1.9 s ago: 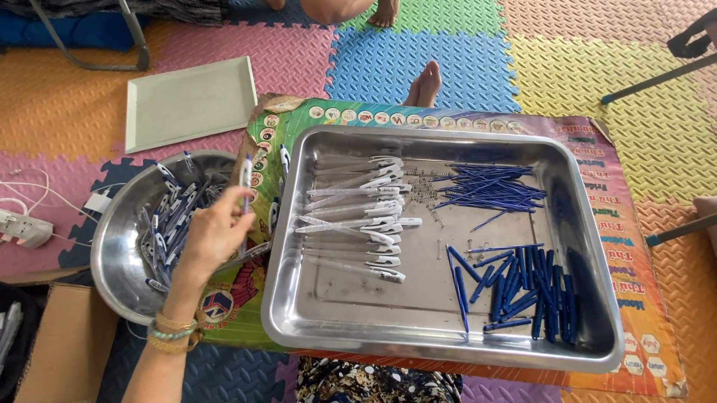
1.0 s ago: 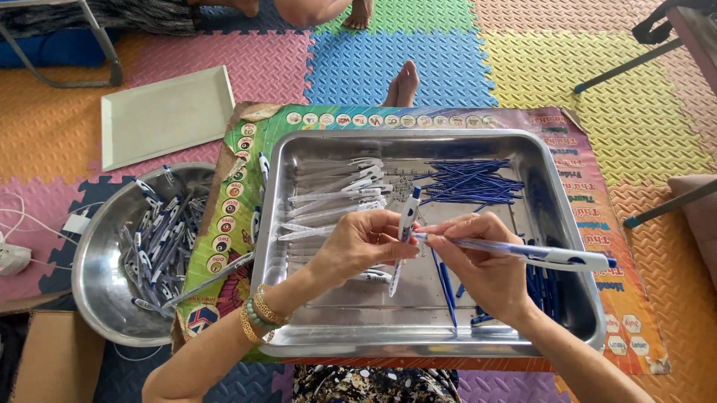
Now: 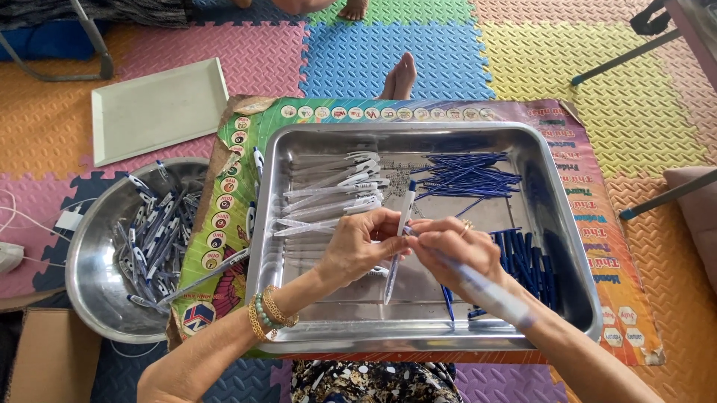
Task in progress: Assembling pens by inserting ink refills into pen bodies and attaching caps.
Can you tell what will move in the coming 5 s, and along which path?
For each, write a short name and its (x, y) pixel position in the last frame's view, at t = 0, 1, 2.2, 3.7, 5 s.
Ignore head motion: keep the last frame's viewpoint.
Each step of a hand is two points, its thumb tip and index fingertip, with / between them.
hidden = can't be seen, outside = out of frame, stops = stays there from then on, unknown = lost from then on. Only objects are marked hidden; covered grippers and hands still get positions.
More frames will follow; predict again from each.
blue and white pen: (482, 285) (630, 126) (531, 150) (527, 151) (522, 222)
blue and white pen: (399, 240) (390, 259) (376, 156) hidden hidden
blue and white pen: (205, 276) (205, 276) hidden (215, 249) (414, 248)
thin blue ink refill: hidden (458, 195) (470, 208) stops
left hand: (410, 242)/(408, 223) (404, 263)/(418, 241) (388, 175)/(389, 172) (201, 268)/(204, 249) (413, 248)/(427, 219)
right hand: (412, 240)/(414, 243) (583, 141)/(570, 155) (505, 164)/(495, 166) (505, 168)/(487, 180) (441, 234)/(442, 226)

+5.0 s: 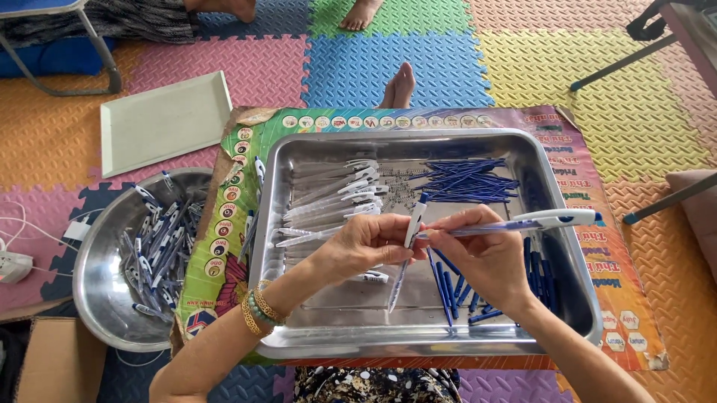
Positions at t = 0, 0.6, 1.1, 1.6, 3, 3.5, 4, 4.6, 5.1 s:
blue and white pen: (515, 225) (506, 233) (441, 316) (540, 218) (495, 259) (531, 218) (618, 124) (609, 171) (510, 206)
blue and white pen: (407, 252) (406, 247) (401, 243) (402, 252) (406, 248) (404, 256) (393, 268) (372, 219) (395, 210)
thin blue ink refill: hidden hidden hidden hidden hidden hidden (471, 206) (459, 225) (459, 225)
blue pen plunger tube: hidden hidden hidden hidden hidden hidden (529, 172) (537, 201) hidden
left hand: (409, 252)/(423, 223) (409, 248)/(419, 217) (406, 239)/(412, 210) (407, 250)/(422, 228) (411, 249)/(415, 225) (410, 257)/(422, 235) (401, 271)/(421, 250) (386, 223)/(397, 212) (404, 206)/(415, 199)
right hand: (436, 238)/(438, 230) (421, 239)/(425, 230) (412, 251)/(402, 249) (469, 206)/(449, 204) (418, 241)/(420, 238) (453, 221)/(447, 220) (561, 148)/(544, 166) (565, 187)/(559, 195) (500, 222)/(503, 235)

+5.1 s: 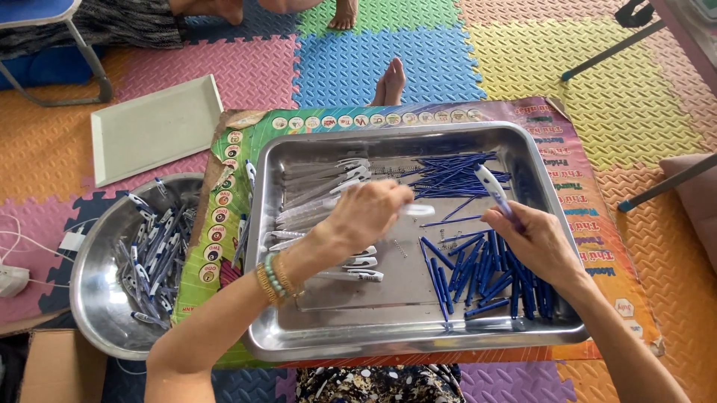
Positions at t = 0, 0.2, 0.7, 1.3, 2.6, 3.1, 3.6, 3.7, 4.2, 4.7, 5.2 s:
blue and white pen: (501, 201) (499, 192) (500, 195) (501, 198) (520, 182) (528, 206) (487, 212) (482, 212) (482, 214) (487, 219) (480, 220)
blue and white pen: (387, 208) (384, 157) (330, 177) (324, 171) hidden hidden hidden hidden hidden hidden hidden
blue and white pen: (251, 181) (251, 181) (251, 181) hidden (239, 234) (226, 203) (367, 240) (372, 238) (387, 243) stops
left hand: (396, 204)/(407, 197) (406, 168)/(412, 171) (342, 178)/(350, 173) (287, 142)/(297, 131) (240, 268)/(238, 245) (241, 234)/(243, 204) (367, 239)/(376, 220) (373, 237)/(382, 222) (388, 245)/(401, 220) stops
right hand: (491, 218)/(495, 231) (491, 210)/(492, 224) (491, 213)/(493, 225) (489, 218)/(495, 233) (505, 207)/(493, 231) (489, 218)/(480, 223) (419, 231)/(418, 218) (416, 230)/(414, 216) (416, 226)/(417, 217) (418, 232)/(419, 224) (412, 234)/(411, 226)

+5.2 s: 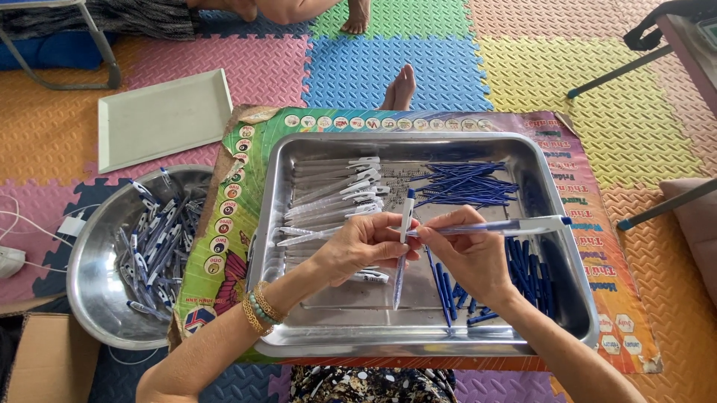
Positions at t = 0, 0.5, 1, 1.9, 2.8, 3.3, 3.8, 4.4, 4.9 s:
blue and white pen: (495, 226) (457, 310) (476, 202) (525, 214) (504, 168) (495, 165) (486, 167) (655, 378) hidden
blue and white pen: (403, 247) (398, 250) (403, 272) (396, 237) (335, 177) (337, 173) (338, 160) (335, 168) (333, 165)
left hand: (404, 247)/(417, 220) (402, 247)/(409, 222) (407, 270)/(426, 249) (404, 238)/(420, 230) (336, 181)/(344, 171) (332, 174)/(339, 161) (327, 160)/(333, 156) (311, 179)/(322, 173) (256, 223)/(255, 207)
right hand: (426, 237)/(426, 229) (410, 250)/(409, 251) (447, 220)/(432, 223) (504, 223)/(488, 217) (485, 184)/(478, 178) (485, 178)/(479, 174) (484, 175)/(482, 160) (530, 382)/(509, 385) unknown

